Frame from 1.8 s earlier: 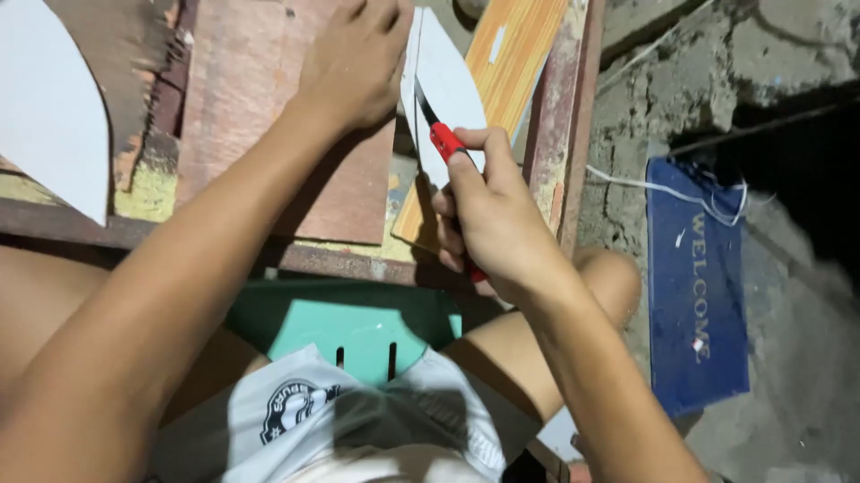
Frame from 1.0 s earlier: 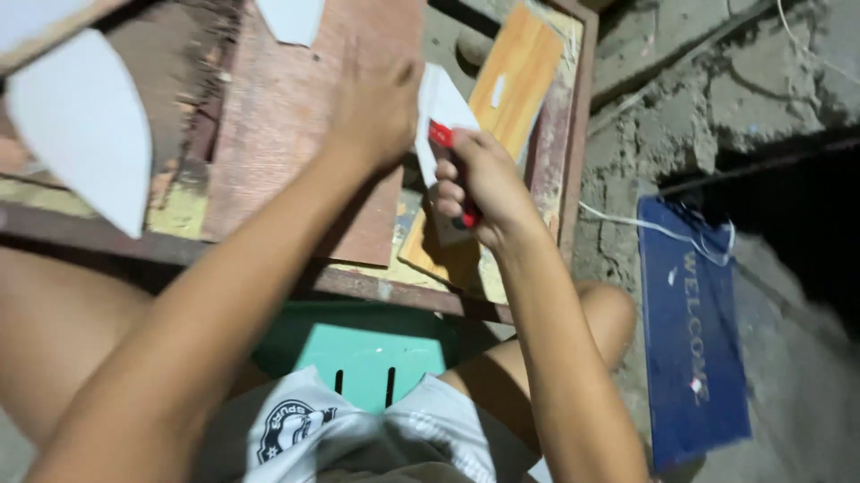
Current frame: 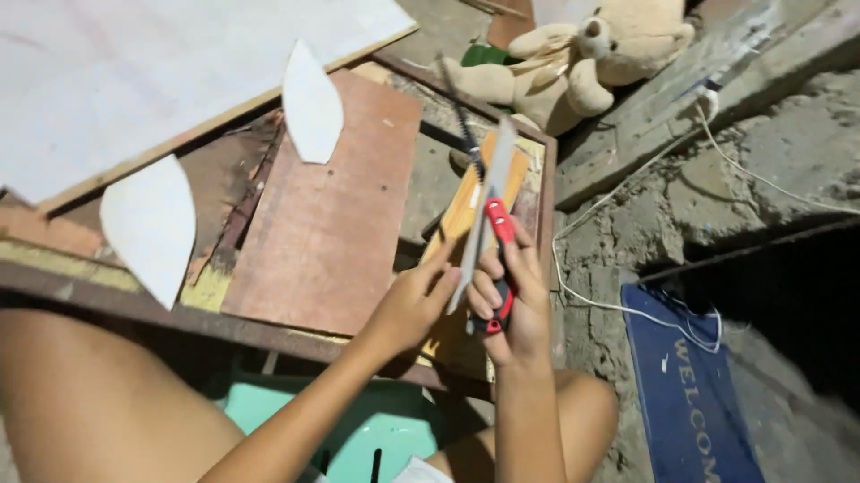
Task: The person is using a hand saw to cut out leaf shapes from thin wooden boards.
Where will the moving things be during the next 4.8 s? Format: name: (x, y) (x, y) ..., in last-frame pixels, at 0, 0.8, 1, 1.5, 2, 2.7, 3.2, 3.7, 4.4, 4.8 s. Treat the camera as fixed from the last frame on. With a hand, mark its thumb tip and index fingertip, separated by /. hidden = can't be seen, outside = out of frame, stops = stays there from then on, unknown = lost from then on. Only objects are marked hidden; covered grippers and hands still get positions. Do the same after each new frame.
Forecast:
red-handled folding hand saw: (496, 212) (659, 210) (618, 236) (586, 276) (491, 360) (469, 344) (462, 314) (414, 241) (503, 237) (550, 256)
white board piece with traced leaf outline: (484, 212) (399, 251) (410, 243) (436, 246) (439, 254) (436, 252) (434, 250) (429, 225) (506, 226) (420, 257)
left hand: (460, 273)/(456, 233) (357, 291)/(370, 318) (398, 276)/(411, 305) (425, 249)/(406, 226) (413, 219)/(417, 186) (400, 222)/(408, 188) (400, 222)/(407, 189) (395, 224)/(406, 188) (457, 272)/(463, 272) (412, 268)/(381, 288)
right hand: (511, 246)/(508, 223) (668, 241)/(676, 230) (622, 263)/(635, 252) (589, 311)/(601, 284) (520, 409)/(506, 361) (497, 379)/(475, 341) (482, 338)/(467, 316) (421, 248)/(416, 242) (512, 274)/(517, 262) (544, 300)/(561, 261)

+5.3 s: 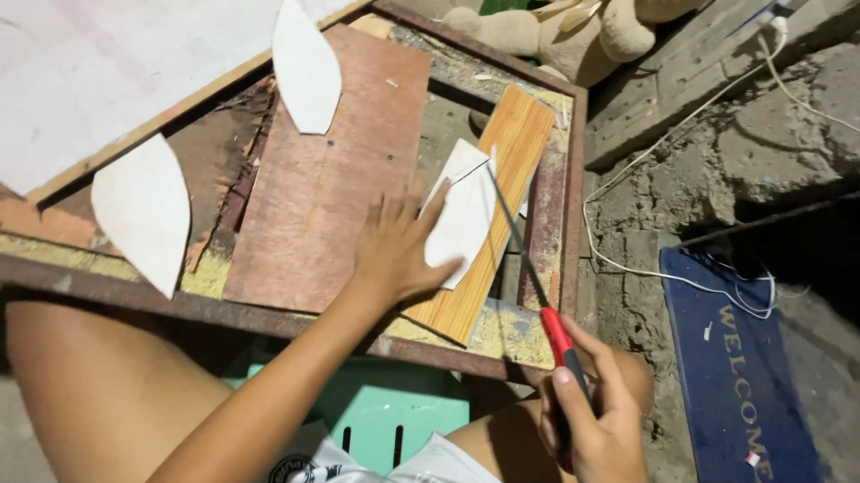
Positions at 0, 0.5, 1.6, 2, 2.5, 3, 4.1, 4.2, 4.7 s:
red-handled folding hand saw: (551, 321) (532, 321) (474, 305) (435, 294) (447, 253) (442, 217) (437, 206) (430, 197) (439, 215)
white board piece with traced leaf outline: (461, 215) (442, 179) (441, 196) (443, 196) (442, 192) (441, 180) (446, 179) (446, 175) (455, 188)
left hand: (463, 260)/(446, 181) (473, 240)/(425, 180) (412, 207)/(418, 155) (408, 204)/(417, 157) (406, 190)/(417, 157) (410, 187)/(418, 151) (418, 167)/(425, 132) (420, 171)/(425, 133) (421, 171)/(433, 135)
right hand: (556, 370)/(565, 316) (537, 372)/(546, 316) (487, 352)/(482, 291) (431, 317)/(417, 283) (444, 265)/(432, 247) (443, 232)/(438, 212) (447, 223)/(444, 201) (438, 210)/(437, 189) (446, 227)/(446, 207)

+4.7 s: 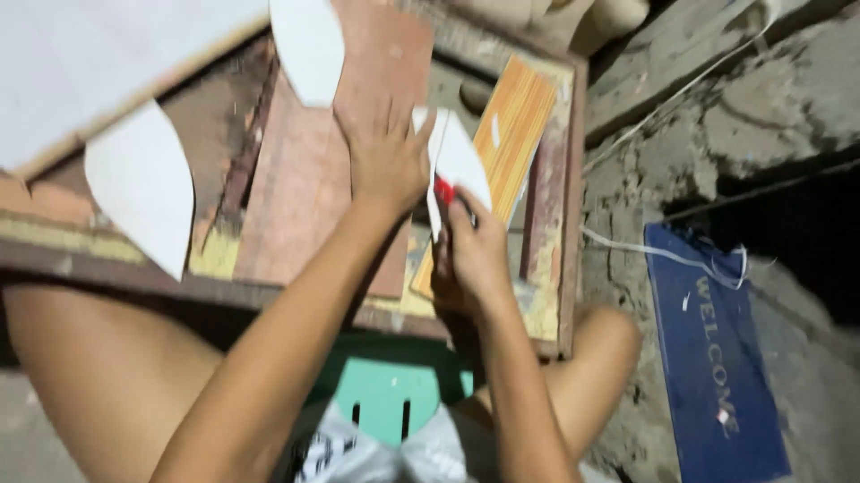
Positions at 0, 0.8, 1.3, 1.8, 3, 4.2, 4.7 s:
red-handled folding hand saw: (445, 190) (836, 212) (745, 236) (691, 224) (535, 290) (434, 175) (541, 194)
white board piece with traced leaf outline: (457, 164) (450, 202) (464, 158) (458, 163) (454, 173) (446, 150) (549, 167)
left hand: (423, 147)/(434, 109) (424, 236)/(436, 264) (447, 210)/(453, 211) (480, 219)/(417, 199) (415, 135)/(419, 97) (414, 133)/(419, 93) (502, 256)/(507, 210)
right hand: (453, 202)/(450, 182) (828, 257)/(836, 240) (747, 279)/(761, 252) (698, 267)/(708, 239) (577, 338)/(554, 285) (441, 187)/(436, 167) (557, 233)/(556, 195)

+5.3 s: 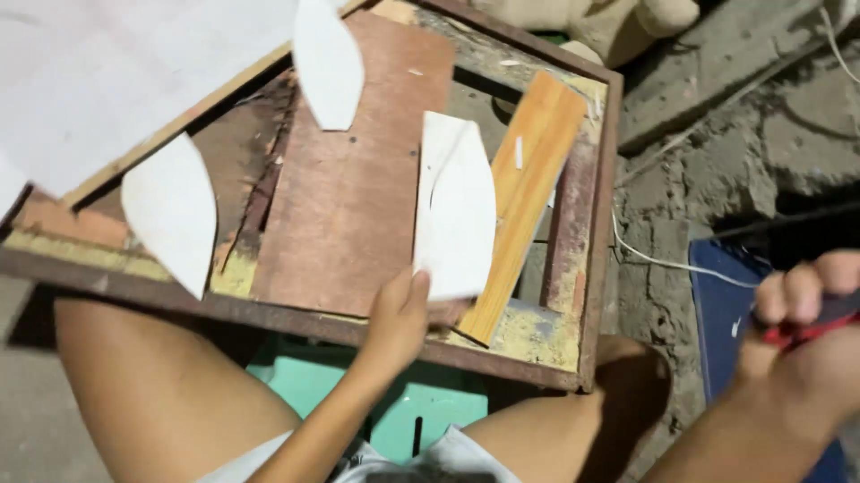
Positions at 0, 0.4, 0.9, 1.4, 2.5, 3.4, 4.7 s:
red-handled folding hand saw: (814, 322) (788, 229) (676, 247) (508, 308) (489, 317) (436, 199) (820, 390)
white board piece with traced leaf outline: (454, 207) (455, 183) (454, 175) (460, 175) (460, 176) (459, 163) (451, 170)
left hand: (422, 271)/(440, 276) (456, 238)/(456, 239) (456, 241)/(394, 197) (429, 176)/(430, 131) (426, 180)/(429, 136) (430, 182)/(431, 134) (431, 228)/(461, 267)
right hand: outside/(853, 286) (797, 275)/(809, 243) (685, 294)/(698, 255) (535, 363)/(529, 309) (506, 372)/(501, 311) (435, 216)/(439, 191) outside/(845, 361)

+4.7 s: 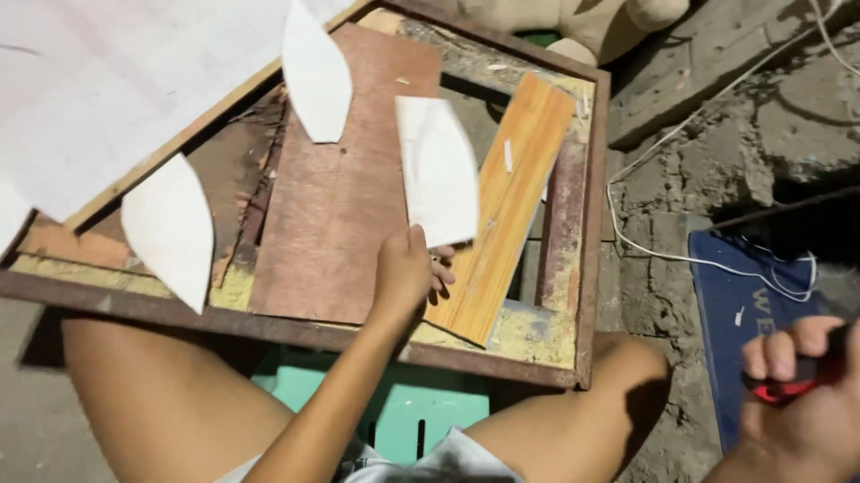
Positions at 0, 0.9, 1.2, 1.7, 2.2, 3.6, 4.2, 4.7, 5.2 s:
red-handled folding hand saw: (806, 376) (520, 297) (502, 309) (496, 323) (475, 298) (447, 198) outside (609, 275) (484, 336)
white board piece with traced leaf outline: (438, 170) (446, 163) (445, 161) (452, 161) (451, 163) (455, 148) (453, 206) (454, 167) (453, 169)
left hand: (420, 227)/(451, 264) (415, 176)/(408, 132) (414, 171)/(411, 126) (423, 177)/(417, 132) (423, 179)/(419, 134) (435, 203)/(424, 162) (416, 268)/(424, 284) (414, 195)/(397, 211) (414, 206)/(405, 158)
right hand: outside/(831, 346) (536, 349)/(538, 299) (522, 358)/(513, 306) (514, 379)/(522, 317) (489, 341)/(487, 286) (450, 210)/(458, 189) outside (606, 319)/(626, 266) (498, 385)/(498, 331)

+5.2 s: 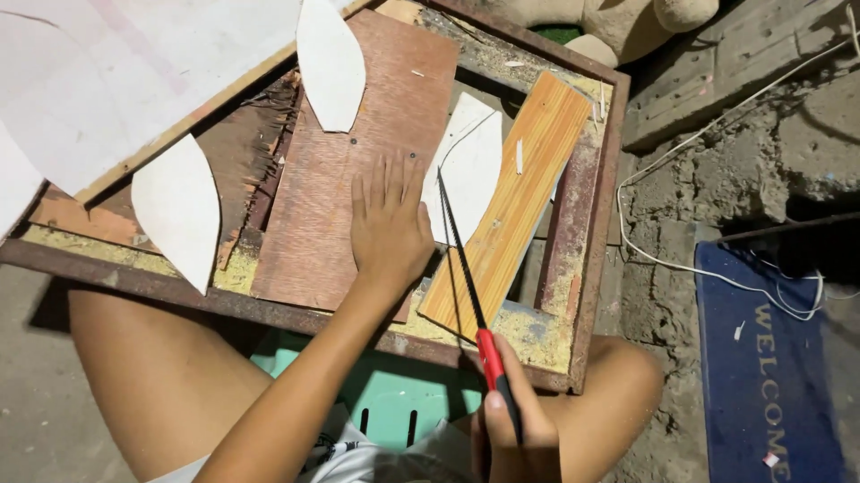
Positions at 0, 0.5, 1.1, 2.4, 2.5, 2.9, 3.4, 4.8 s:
red-handled folding hand saw: (486, 342) (499, 369) (479, 336) (446, 267) (453, 262) (469, 258) (467, 239) outside
white board piece with traced leaf outline: (465, 170) (466, 172) (463, 175) (462, 176) (464, 171) (462, 174) (474, 182) (299, 141)
left hand: (423, 205)/(417, 156) (431, 222)/(424, 170) (430, 226)/(428, 172) (428, 222)/(433, 172) (427, 222)/(433, 173) (428, 219)/(434, 173) (434, 224)/(438, 173) (246, 199)/(233, 151)
right hand: (497, 392)/(500, 337) (510, 435)/(502, 367) (502, 378)/(494, 315) (454, 292)/(455, 252) (456, 291)/(457, 252) (479, 288)/(474, 245) (466, 252)/(471, 225) outside

